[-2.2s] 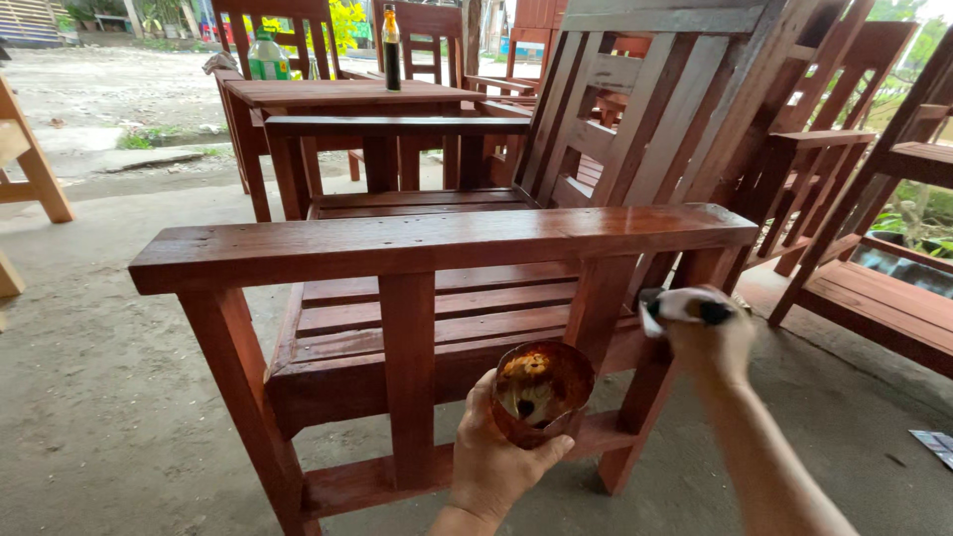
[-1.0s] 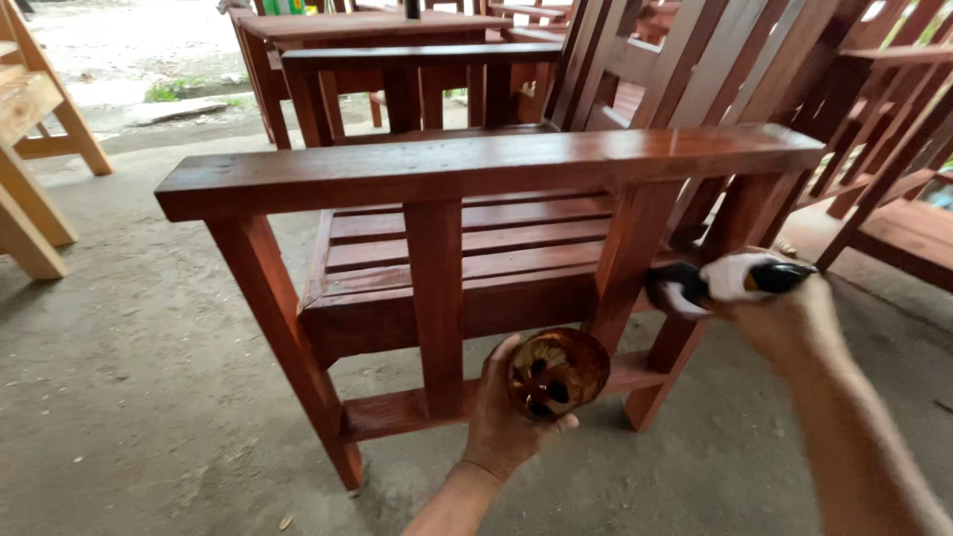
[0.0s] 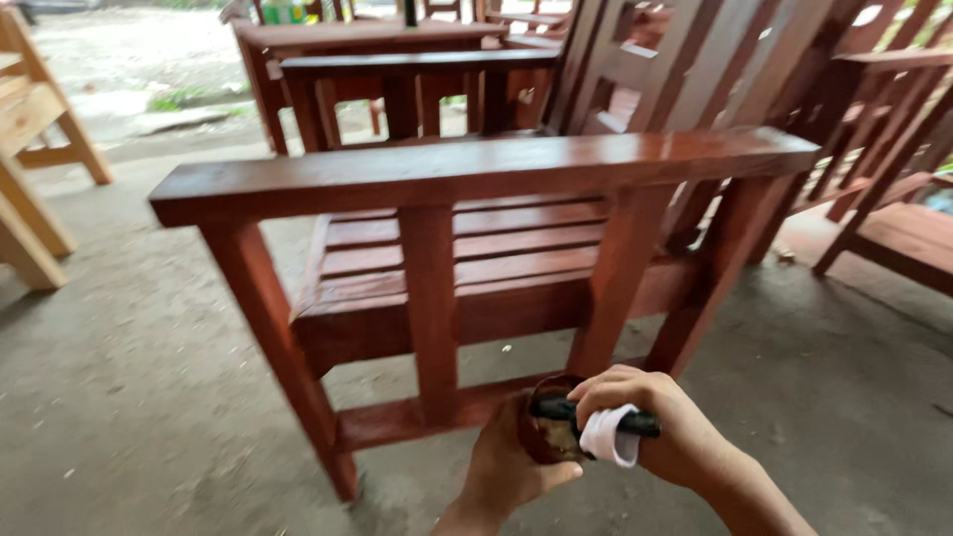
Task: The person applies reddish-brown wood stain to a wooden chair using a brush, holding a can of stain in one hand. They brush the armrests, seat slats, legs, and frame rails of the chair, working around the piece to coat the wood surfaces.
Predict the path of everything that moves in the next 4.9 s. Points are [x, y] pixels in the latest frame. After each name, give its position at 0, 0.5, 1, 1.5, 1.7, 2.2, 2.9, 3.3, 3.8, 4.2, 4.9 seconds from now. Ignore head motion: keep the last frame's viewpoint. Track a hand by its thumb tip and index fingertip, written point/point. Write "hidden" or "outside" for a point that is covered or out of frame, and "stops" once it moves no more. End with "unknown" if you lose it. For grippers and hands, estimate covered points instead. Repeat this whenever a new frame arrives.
open can of wood stain: [552, 423] [618, 393] [606, 381] [593, 379] [600, 381] [601, 382] [603, 383] [593, 377] [586, 375] stops
black brush wrapped in white cloth: [602, 424] [756, 343] [745, 338] [699, 351] [739, 353] [706, 354] [698, 356] [745, 331] [701, 374] [704, 347] [697, 338]
left hand: [575, 472]/[543, 398] [632, 442]/[591, 363] [623, 429]/[579, 361] [617, 426]/[556, 357] [620, 426]/[566, 359] [620, 429]/[563, 356] [625, 432]/[569, 359] [617, 425]/[559, 355] [610, 426]/[556, 353] [620, 423]/[570, 347] [615, 421]/[564, 347]
right hand: [596, 444]/[584, 423] [763, 354]/[775, 343] [730, 338]/[749, 336] [723, 362]/[707, 353] [728, 353]/[738, 346] [700, 360]/[712, 352] [695, 359]/[701, 352] [740, 339]/[750, 330] [691, 372]/[703, 366] [697, 353]/[702, 345] [680, 348]/[696, 340]

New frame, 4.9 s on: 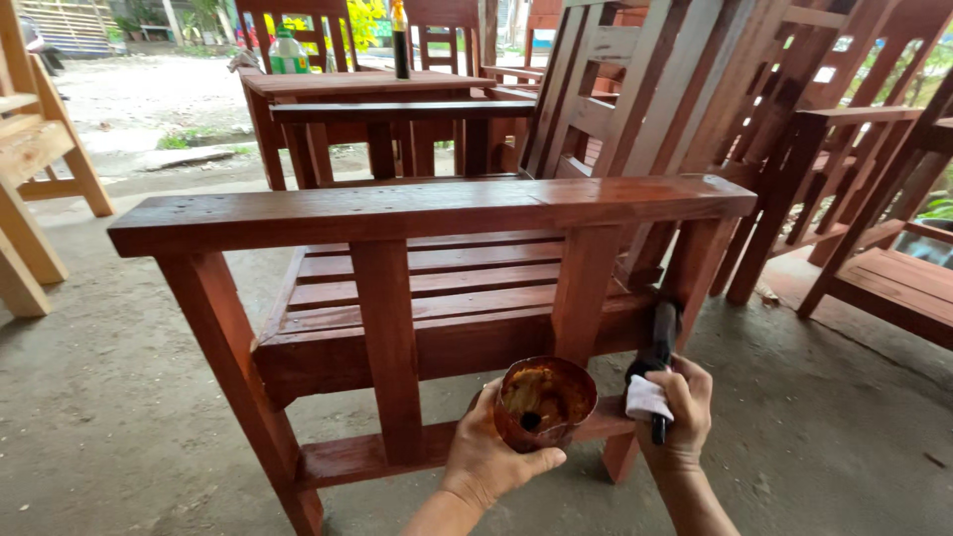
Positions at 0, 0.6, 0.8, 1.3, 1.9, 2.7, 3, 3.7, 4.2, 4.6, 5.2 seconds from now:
open can of wood stain: [543, 404] [544, 399] [542, 389] [545, 383] [565, 377] [559, 377] [563, 370] [574, 363] stops
black brush wrapped in white cloth: [654, 375] [675, 364] [694, 334] [694, 309] [710, 257] [715, 265] [681, 297] [734, 258] [688, 297] [687, 294] [683, 304]
left hand: [565, 458]/[521, 381] [567, 453]/[524, 374] [565, 442]/[521, 366] [567, 434]/[526, 362] [587, 430]/[544, 351] [582, 426]/[544, 353] [587, 417]/[546, 342] [595, 410]/[551, 332] [607, 423]/[566, 347] [597, 416]/[555, 343] [601, 418]/[562, 343]
right hand: [638, 385]/[652, 377] [670, 365]/[675, 361] [689, 333]/[691, 331] [693, 291]/[717, 293] [709, 238]/[727, 245] [717, 248]/[723, 247] [673, 289]/[690, 289] [716, 249]/[725, 248] [687, 289]/[696, 291] [679, 288]/[692, 287] [672, 295]/[690, 298]

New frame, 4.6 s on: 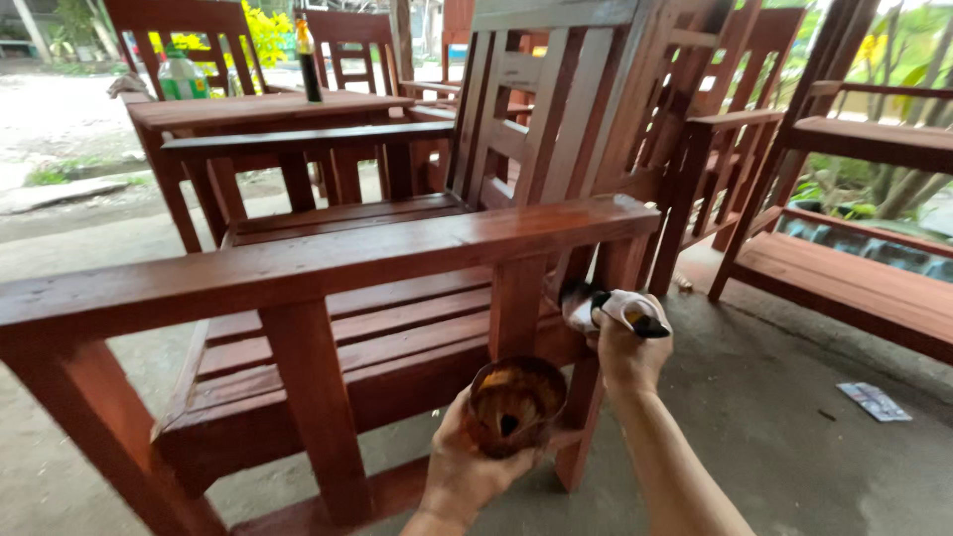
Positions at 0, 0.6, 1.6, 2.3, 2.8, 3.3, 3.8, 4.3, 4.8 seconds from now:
open can of wood stain: [515, 405] [518, 400] [501, 401] [494, 406] [504, 405] [500, 408] [497, 406] [479, 406] [456, 413]
black brush wrapped in white cloth: [612, 310] [610, 319] [609, 290] [592, 307] [612, 310] [607, 312] [595, 325] [575, 288] [575, 283]
left hand: [543, 447]/[495, 376] [546, 449]/[501, 377] [527, 449]/[480, 377] [524, 456]/[481, 385] [532, 456]/[485, 382] [528, 460]/[481, 387] [525, 455]/[478, 384] [506, 456]/[461, 386] [483, 464]/[442, 394]
right hand: [605, 305]/[616, 303] [599, 312]/[616, 314] [600, 285]/[612, 291] [580, 324]/[587, 311] [602, 316]/[599, 309] [590, 328]/[597, 313] [582, 342]/[583, 326] [561, 292]/[559, 287] [561, 290]/[561, 285]

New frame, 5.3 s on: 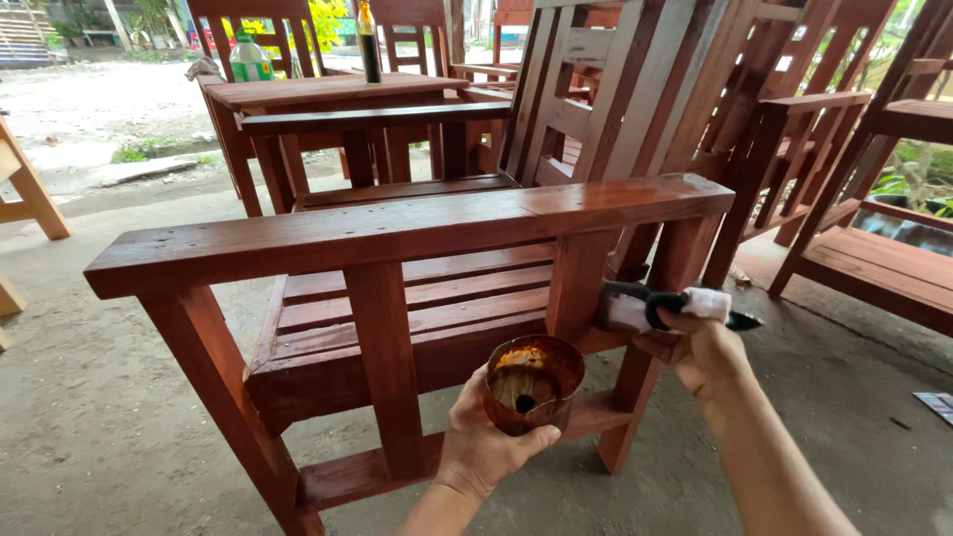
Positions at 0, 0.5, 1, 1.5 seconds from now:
open can of wood stain: [532, 383] [535, 378] [531, 400] [514, 413]
black brush wrapped in white cloth: [673, 308] [693, 304] [652, 400] [620, 417]
left hand: [557, 431]/[515, 362] [563, 426]/[514, 355] [557, 445]/[509, 385] [539, 455]/[492, 396]
right hand: [659, 311]/[661, 300] [691, 318]/[710, 312] [647, 412]/[664, 404] [617, 422]/[620, 414]

